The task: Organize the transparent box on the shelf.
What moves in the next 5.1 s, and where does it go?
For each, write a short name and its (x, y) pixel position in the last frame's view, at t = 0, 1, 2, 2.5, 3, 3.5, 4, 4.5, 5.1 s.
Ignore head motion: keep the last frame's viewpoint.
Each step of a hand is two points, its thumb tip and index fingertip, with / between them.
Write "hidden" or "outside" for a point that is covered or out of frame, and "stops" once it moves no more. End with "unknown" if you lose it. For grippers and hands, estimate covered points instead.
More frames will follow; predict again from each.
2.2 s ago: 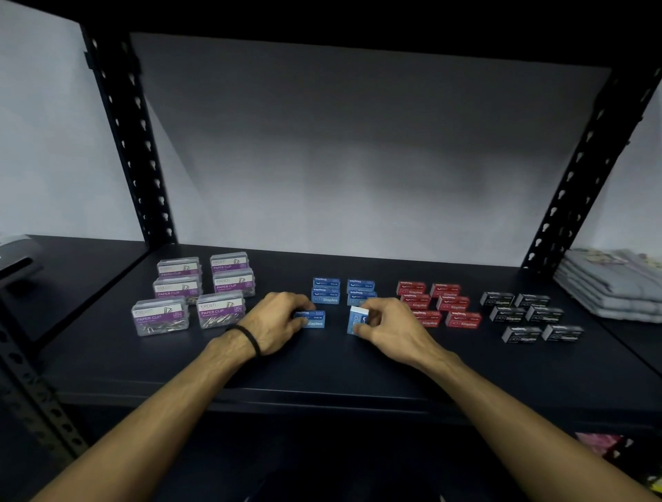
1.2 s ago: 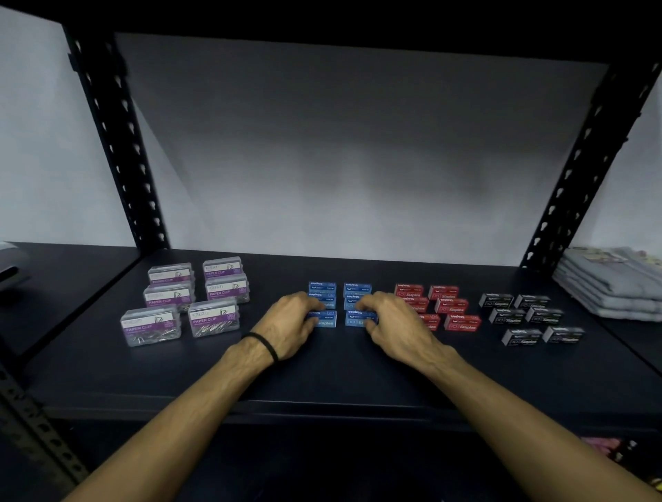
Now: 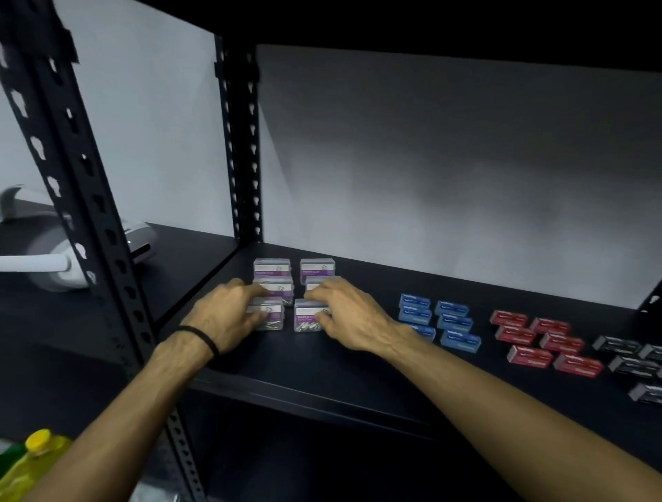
transparent paper clip box: (265, 315) (294, 317) stops
transparent paper clip box: (310, 316) (331, 322) stops
transparent paper clip box: (274, 289) (274, 289) (296, 288) (298, 299) (294, 299) stops
transparent paper clip box: (316, 284) (316, 284) (325, 293) (331, 304) stops
transparent paper clip box: (272, 268) (272, 268) (272, 268) (272, 268) (272, 268) (272, 268) (272, 268) (279, 271) (297, 277)
transparent paper clip box: (318, 268) (318, 268) (318, 268) (318, 268) (318, 268) (318, 268) (318, 268) (313, 271) (321, 281)
left hand: (269, 309)/(269, 286) (292, 314)/(301, 291) (293, 278)/(299, 275) (295, 288)/(308, 287) (291, 322)/(305, 288) (291, 320)/(306, 287) (297, 278)/(302, 261) (281, 260)/(284, 254) (295, 268)/(302, 264)
right hand: (318, 309)/(306, 288) (331, 320)/(325, 296) (328, 279)/(321, 275) (335, 291)/(327, 285) (326, 325)/(327, 286) (322, 326)/(322, 286) (317, 301)/(323, 273) (319, 259)/(314, 250) (328, 266)/(319, 265)

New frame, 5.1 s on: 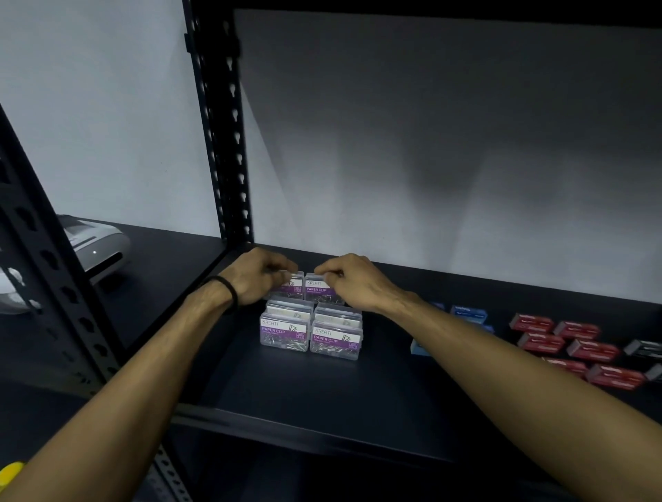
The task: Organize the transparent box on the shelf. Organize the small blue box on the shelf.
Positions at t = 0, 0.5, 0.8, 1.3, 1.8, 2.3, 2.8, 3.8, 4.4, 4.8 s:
transparent paper clip box: (291, 285) (301, 295) stops
transparent paper clip box: (319, 288) (332, 296) (331, 299) (330, 301) (333, 301) (341, 300) stops
small blue staple box: (419, 349) (419, 349) (419, 349) (419, 349) (419, 349) (419, 349) (419, 349) (430, 356) stops
small blue staple box: (496, 357) (496, 357) (496, 357) (496, 357) (496, 357) (496, 357) (496, 357) (473, 366) (460, 366) (465, 367)
left hand: (289, 274)/(297, 269) (297, 286)/(308, 283) (299, 289)/(310, 285) (312, 302)/(315, 279) (289, 344)/(306, 281) (341, 292)/(326, 235) (443, 328)/(442, 302) (438, 356)/(441, 345) (434, 359)/(437, 342) (452, 344)/(444, 318)
right hand: (326, 271)/(315, 269) (343, 286)/(331, 280) (342, 288)/(329, 284) (329, 294)/(328, 280) (327, 352)/(321, 288) (346, 326)/(351, 265) (472, 332)/(464, 311) (478, 359)/(468, 346) (470, 359)/(458, 344) (472, 349)/(467, 336)

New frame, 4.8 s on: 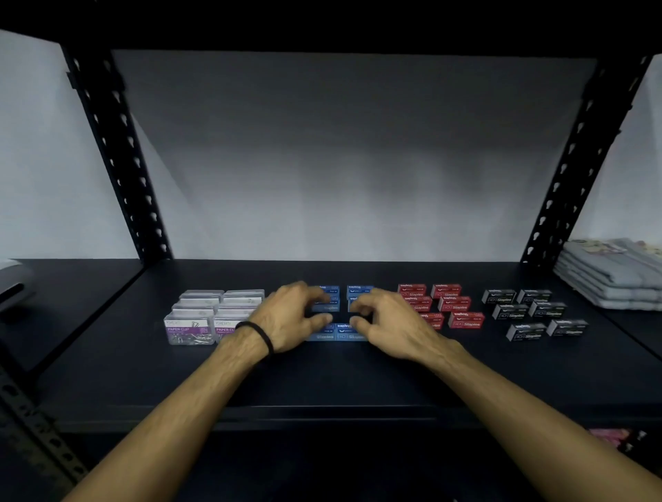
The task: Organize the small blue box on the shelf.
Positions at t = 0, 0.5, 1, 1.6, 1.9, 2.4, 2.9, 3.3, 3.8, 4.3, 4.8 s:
small blue staple box: (327, 304) (330, 304) (329, 305) (328, 309) (326, 315) (324, 321) (322, 322) stops
small blue staple box: (354, 305) (354, 305) (352, 305) (347, 309) (346, 314) (346, 321) stops
small blue staple box: (359, 291) (359, 291) (359, 291) (359, 291) (359, 291) (359, 291) (359, 291) (359, 291) (359, 291) (353, 294) (345, 301)
left hand: (331, 314)/(329, 296) (333, 298)/(332, 290) (325, 297)/(330, 294) (323, 303)/(327, 301) (320, 306)/(324, 306) (317, 311)/(326, 312) (323, 332)/(328, 320) (319, 332)/(326, 320) (327, 329)/(324, 305) (331, 290)/(333, 278) (324, 296)/(330, 296)
right hand: (350, 316)/(350, 307) (359, 295)/(359, 293) (358, 296)/(353, 295) (352, 299)/(345, 299) (354, 300)/(343, 301) (356, 305)/(344, 309) (346, 338)/(343, 319) (347, 333)/(341, 320) (342, 331)/(343, 305) (358, 288)/(351, 271) (351, 295)/(342, 292)

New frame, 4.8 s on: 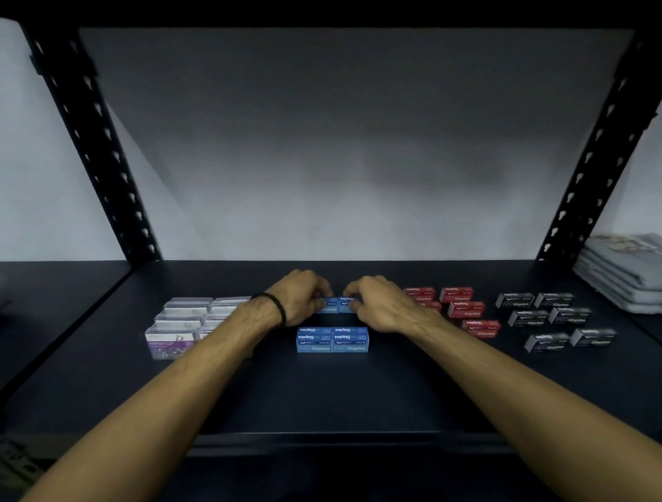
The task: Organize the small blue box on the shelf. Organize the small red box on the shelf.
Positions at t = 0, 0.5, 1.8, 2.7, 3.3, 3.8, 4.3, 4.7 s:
small blue staple box: (351, 345) (351, 345) (340, 348) (336, 354) (379, 355) (440, 357) stops
small blue staple box: (351, 331) (351, 331) (346, 331) (345, 328) (325, 328) stops
small blue staple box: (329, 305) (324, 320) (315, 324) (314, 325) stops
small blue staple box: (346, 305) (340, 322) (343, 325) (344, 323) (335, 322) stops
small red staple box: (446, 333) (446, 333) (446, 333) (446, 333) (446, 333) (459, 331) (446, 336) (442, 342)
small red staple box: (481, 328) (481, 328) (481, 328) (481, 328) (474, 332) (472, 330) (461, 335) (464, 342)
left hand: (324, 301)/(330, 301) (318, 315)/(326, 314) (316, 348)/(322, 325) (325, 344)/(321, 294) (433, 325)/(428, 306) (446, 331)/(446, 320) (437, 336)/(437, 323) (438, 342)/(438, 329)
right hand: (353, 300)/(344, 297) (351, 309)/(339, 321) (349, 347)/(339, 333) (345, 349)/(339, 300) (473, 324)/(458, 307) (474, 329)/(463, 329) (460, 333)/(447, 329) (464, 340)/(447, 335)

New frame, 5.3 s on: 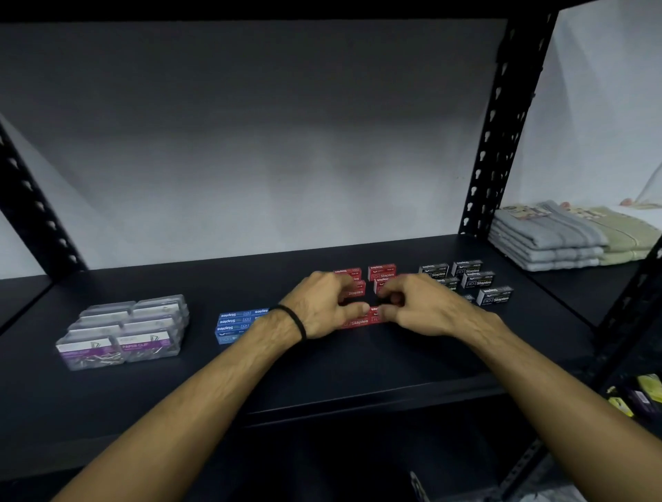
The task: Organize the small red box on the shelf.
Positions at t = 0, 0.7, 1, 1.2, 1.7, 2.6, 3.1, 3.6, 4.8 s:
small red staple box: (356, 288) (356, 290) (359, 291) (358, 293) (357, 304) (354, 309) (347, 308) stops
small red staple box: (381, 286) (379, 287) (376, 289) (375, 290) (379, 302) (382, 305) (374, 306) stops
small red staple box: (382, 271) (382, 271) (382, 271) (382, 271) (382, 271) (382, 271) (382, 271) (382, 271) (368, 276)
left hand: (369, 303)/(357, 291) (354, 283)/(354, 282) (358, 286)/(359, 286) (358, 287)/(357, 289) (355, 293)/(358, 296) (362, 321)/(360, 307) (353, 321)/(352, 308) (361, 296)/(349, 284) (351, 277)/(354, 274)
right hand: (376, 307)/(377, 300) (385, 276)/(378, 280) (379, 277)/(371, 282) (377, 280)/(368, 285) (377, 287)/(369, 297) (380, 319)/(368, 305) (372, 317)/(358, 307) (370, 305)/(362, 284) (375, 273)/(366, 274)

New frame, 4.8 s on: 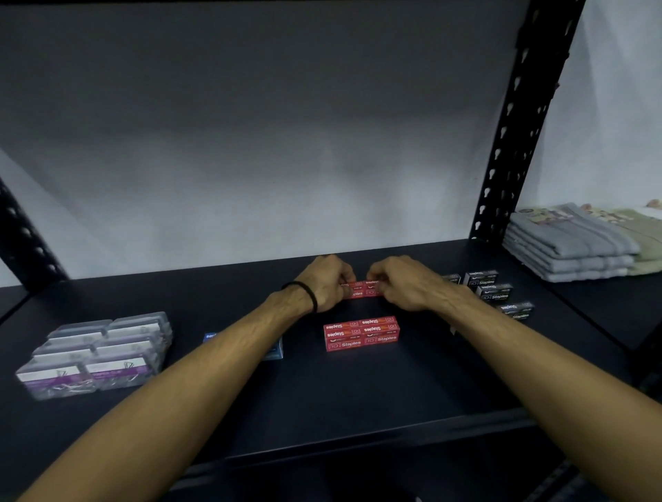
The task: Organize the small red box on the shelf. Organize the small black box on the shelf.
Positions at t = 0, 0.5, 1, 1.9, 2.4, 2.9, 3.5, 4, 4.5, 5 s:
small red staple box: (382, 335) (382, 335) (382, 335) (367, 338) (369, 338) (380, 337) hidden hidden hidden hidden
small red staple box: (379, 323) (379, 323) (379, 323) (371, 327) (374, 328) (388, 332) (388, 332) hidden hidden hidden
small red staple box: (353, 290) (349, 314) (347, 320) (341, 320) (347, 318) (342, 319) (335, 319) stops
small red staple box: (371, 288) (369, 314) (367, 319) (370, 318) (374, 316) (368, 315) (361, 314) stops
small black staple box: (481, 326) (481, 326) (481, 326) (481, 326) (481, 326) (481, 326) (485, 324) (470, 324) (467, 325) (465, 324)
small black staple box: (516, 311) (516, 311) (516, 311) (516, 311) (516, 311) (516, 311) (506, 314) (488, 319) (482, 319) (481, 319)
left hand: (352, 289)/(355, 285) (345, 305)/(349, 310) (344, 312)/(348, 317) (344, 344)/(348, 317) (358, 331)/(346, 285) (414, 291)/(429, 289) (474, 321)/(473, 313) (456, 322)/(458, 312) (450, 324)/(455, 314) (449, 327)/(454, 315)
right hand: (379, 285)/(368, 285) (373, 298)/(362, 309) (371, 306)/(363, 319) (369, 343)/(360, 319) (372, 344)/(362, 287) (458, 300)/(436, 274) (522, 312)/(499, 298) (506, 319)/(481, 318) (494, 319)/(471, 319) (500, 320)/(471, 320)

